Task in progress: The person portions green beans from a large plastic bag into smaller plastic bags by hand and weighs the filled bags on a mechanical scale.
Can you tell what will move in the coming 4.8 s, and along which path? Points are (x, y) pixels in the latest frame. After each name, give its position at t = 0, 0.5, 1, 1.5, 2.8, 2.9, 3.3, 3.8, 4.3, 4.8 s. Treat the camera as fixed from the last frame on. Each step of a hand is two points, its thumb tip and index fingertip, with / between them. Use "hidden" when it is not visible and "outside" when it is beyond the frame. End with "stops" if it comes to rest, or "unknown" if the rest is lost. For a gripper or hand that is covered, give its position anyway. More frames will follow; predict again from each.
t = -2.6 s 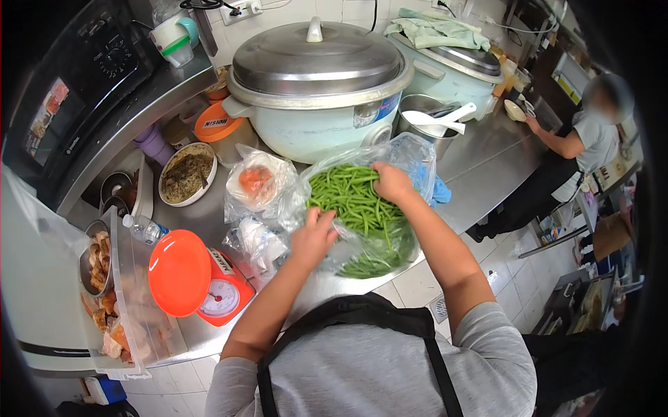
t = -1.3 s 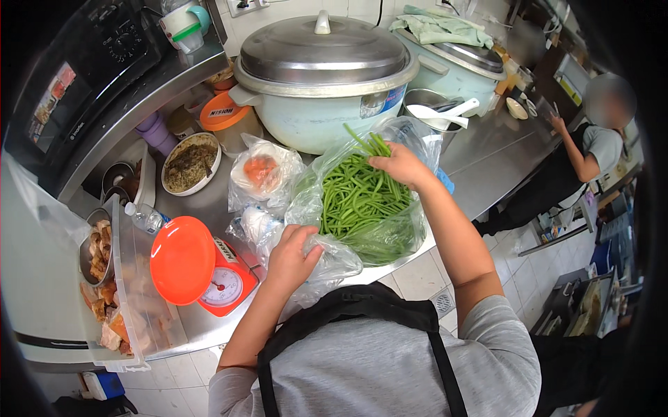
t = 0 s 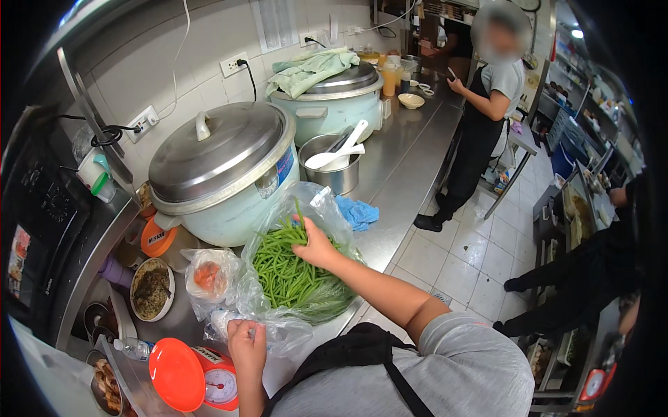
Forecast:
small clear plastic bag: (280, 334) (280, 337) (275, 330) (281, 341) (278, 337) (267, 321) (262, 287) (267, 277) (274, 279) (271, 298)
handful of green beans: (295, 229) (291, 247) (294, 245) (306, 214) (295, 248) (291, 245) (318, 227) (321, 206) (270, 220) (268, 271)
left hand: (261, 329)/(256, 329) (260, 328)/(255, 328) (257, 323)/(258, 325) (271, 332)/(262, 340) (235, 305)/(235, 306) (215, 277)/(217, 276) (214, 265)/(217, 270) (229, 248)/(230, 252) (249, 221)/(247, 219) (283, 233)/(284, 237)
right hand: (294, 245)/(294, 219) (293, 261)/(292, 245) (293, 254)/(295, 242) (296, 227)/(297, 215) (298, 257)/(295, 245) (296, 254)/(293, 242) (305, 237)/(302, 227) (308, 220)/(309, 213) (254, 218)/(256, 214) (278, 268)/(269, 265)

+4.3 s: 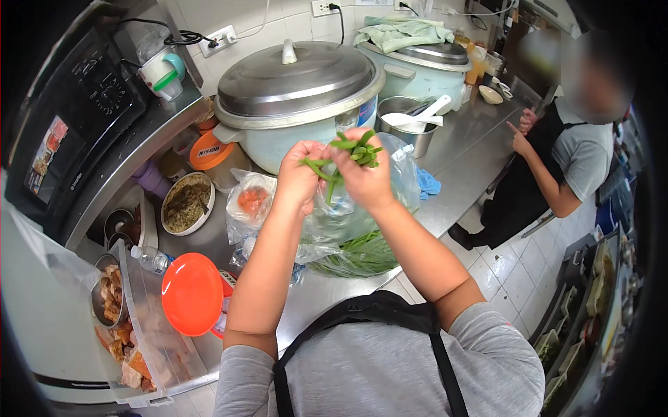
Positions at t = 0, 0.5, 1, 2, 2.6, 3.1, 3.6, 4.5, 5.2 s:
large plastic bag of green beans: (365, 229) (365, 229) (365, 229) (365, 229) (365, 229) (360, 214) (359, 216) (361, 215) (370, 220)
small clear plastic bag: (332, 217) (324, 235) (317, 216) (290, 210) (311, 188) stops
handful of green beans: (350, 154) (329, 206) (311, 249) (289, 220) (306, 221) stops
left hand: (327, 149)/(324, 148) (360, 171)/(359, 176) (303, 150)/(304, 154) (249, 181)/(250, 185) (225, 229)/(223, 215) (352, 271)/(349, 267) (357, 283)/(356, 280) stops
right hand: (340, 145)/(343, 142) (333, 209)/(324, 204) (328, 202)/(327, 202) (368, 242)/(358, 219) (404, 227)/(399, 220) (376, 223)/(364, 202) (379, 184)/(378, 177) (395, 190)/(389, 159) (370, 211)/(370, 182)

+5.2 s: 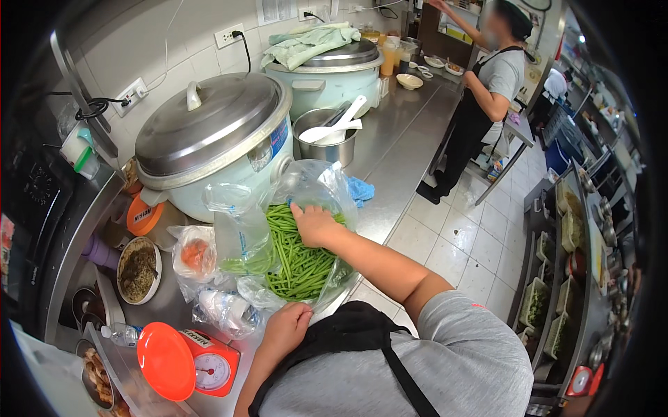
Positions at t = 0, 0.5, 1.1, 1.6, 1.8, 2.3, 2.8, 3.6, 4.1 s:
handful of green beans: hidden (298, 202) (303, 181) (310, 206) (304, 225) (313, 191) (295, 208) (312, 192) (306, 206)
left hand: (309, 314)/(308, 311) (307, 314)/(306, 313) (311, 314)/(310, 313) (312, 314)/(311, 313) (313, 315)/(312, 314) (313, 315)/(312, 313) (313, 315)/(312, 313) (200, 211)/(198, 213) (217, 188)/(212, 196)
right hand: (308, 236)/(301, 206) (302, 219)/(297, 208) (303, 195)/(296, 182) (319, 220)/(320, 204) (312, 247)/(310, 211) (304, 203)/(308, 195) (301, 224)/(295, 199) (306, 211)/(303, 201) (301, 223)/(296, 206)

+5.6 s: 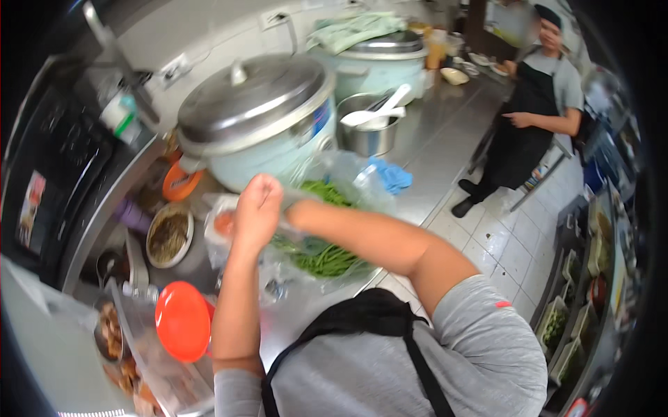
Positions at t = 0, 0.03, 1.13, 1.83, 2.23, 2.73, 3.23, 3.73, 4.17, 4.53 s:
small clear plastic bag: (292, 231) (284, 237) (259, 226) (261, 219) (289, 240) (287, 247) (284, 252) (282, 250) (295, 237) (299, 226)
handful of green beans: hidden hidden hidden hidden hidden (332, 176) (315, 194) (335, 187) (340, 170) (310, 145)
left hand: (276, 186)/(275, 190) (276, 185)/(275, 188) (209, 209)/(208, 210) (209, 193)/(209, 193) (247, 209)/(249, 211) (242, 227)/(243, 229) (233, 232)/(233, 233) (233, 231)/(233, 232) (253, 206)/(253, 210) (269, 180)/(269, 186)
right hand: (269, 219)/(262, 208) (271, 222)/(263, 212) (337, 250)/(312, 234) (330, 217)/(327, 204) (327, 220)/(323, 185) (329, 189)/(325, 182) (317, 217)/(317, 192) (334, 199)/(329, 187) (331, 170)/(327, 162) (299, 146)/(302, 134)

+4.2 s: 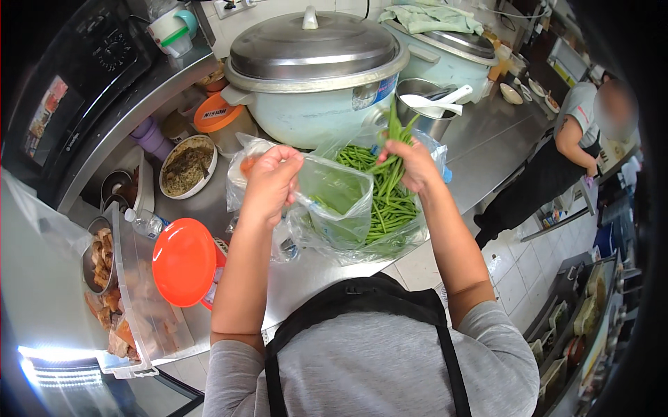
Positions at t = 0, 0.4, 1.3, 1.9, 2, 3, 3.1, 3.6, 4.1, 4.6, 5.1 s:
small clear plastic bag: (336, 200) (343, 190) (340, 212) (332, 204) (331, 198) (343, 196) (341, 197) (338, 200) (331, 223) (342, 221) (327, 207)
handful of green beans: (395, 146) (389, 109) hidden hidden hidden hidden hidden hidden hidden hidden hidden
handful of green beans: hidden hidden hidden hidden hidden hidden hidden (416, 139) (326, 180) hidden hidden
left hand: (301, 155)/(298, 160) (324, 132)/(321, 139) (316, 152)/(314, 156) (286, 160)/(284, 163) (287, 159)/(285, 162) (326, 169)/(318, 166) (323, 173)/(316, 170) (307, 164)/(306, 167) (316, 156)/(316, 161) (310, 168)/(307, 173) (274, 195)/(269, 199)
right hand: (387, 142)/(383, 133) (378, 106)/(382, 95) (329, 204)/(324, 185) (379, 204)/(375, 185) (386, 181)/(386, 169) (371, 185)/(374, 163) (376, 180)/(378, 163) (404, 133)/(404, 129) (329, 195)/(325, 182) (337, 214)/(331, 193) (352, 173)/(357, 154)

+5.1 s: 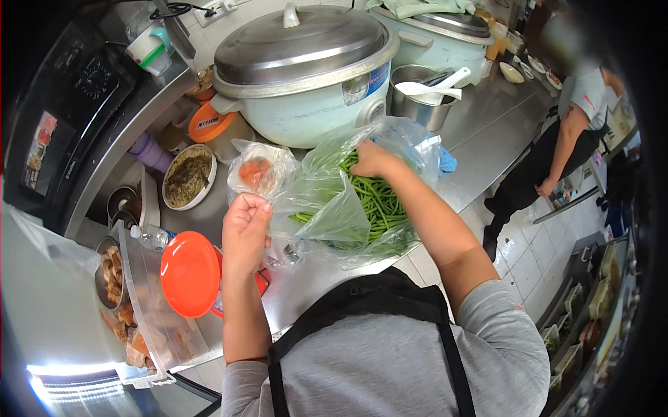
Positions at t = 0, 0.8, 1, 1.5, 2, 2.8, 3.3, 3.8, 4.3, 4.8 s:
small clear plastic bag: (324, 211) (325, 214) (324, 214) (324, 214) (323, 211) (326, 212) (345, 202) (330, 206) stops
handful of green beans: hidden hidden hidden hidden (384, 160) (377, 165) (388, 138) (374, 162) (349, 167) (367, 153)
left hand: (269, 203)/(265, 207) (287, 215)/(276, 221) (282, 214)/(273, 220) (281, 209)/(272, 215) (287, 211)/(280, 204) (278, 194)/(276, 198) (302, 162)/(299, 168) (283, 176)/(281, 180) (273, 188)/(271, 190) (278, 185)/(273, 188)
right hand: (353, 169)/(357, 149) (376, 185)/(365, 159) (376, 184)/(369, 165) (379, 187)/(368, 159) (384, 173)/(375, 161) (378, 181)/(369, 159) (386, 147)/(386, 134) (377, 175)/(376, 141) (345, 184)/(357, 168) (365, 162)/(365, 145)

